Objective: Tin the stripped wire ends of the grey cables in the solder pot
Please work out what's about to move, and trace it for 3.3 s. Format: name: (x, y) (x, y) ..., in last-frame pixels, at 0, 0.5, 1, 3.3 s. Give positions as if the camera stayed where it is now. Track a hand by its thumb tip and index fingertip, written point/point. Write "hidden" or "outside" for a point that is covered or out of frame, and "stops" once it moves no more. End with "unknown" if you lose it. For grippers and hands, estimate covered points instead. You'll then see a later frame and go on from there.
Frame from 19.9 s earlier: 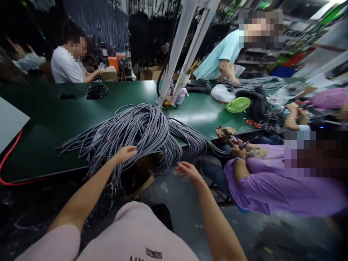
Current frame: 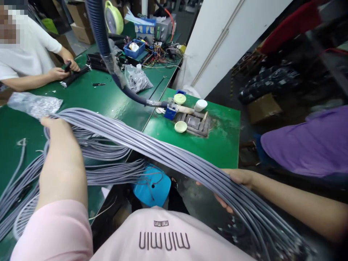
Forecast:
bundle of grey cables: (128, 136) (142, 129) (141, 123) hidden
right hand: (217, 170)/(206, 194) (214, 147)/(203, 147) (197, 150)/(200, 140) unknown

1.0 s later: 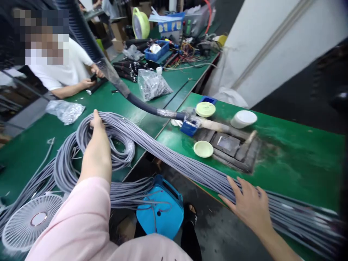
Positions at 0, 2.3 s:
left hand: (95, 108)/(99, 111) (157, 180)/(157, 178)

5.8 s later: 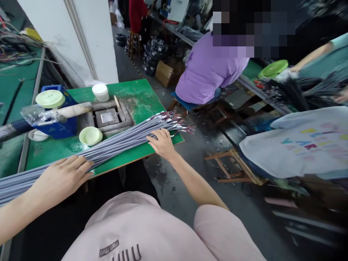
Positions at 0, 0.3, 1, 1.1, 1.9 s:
bundle of grey cables: (82, 159) (49, 176) (51, 173) (55, 171) (49, 174)
left hand: (93, 167)/(94, 165) (133, 161)/(133, 155) (126, 145)/(132, 131) (129, 144)/(133, 126) (127, 154)/(129, 146)
right hand: (150, 141)/(148, 136) (156, 134)/(151, 132) (138, 153)/(137, 148) (142, 147)/(142, 143) (143, 160)/(142, 157)

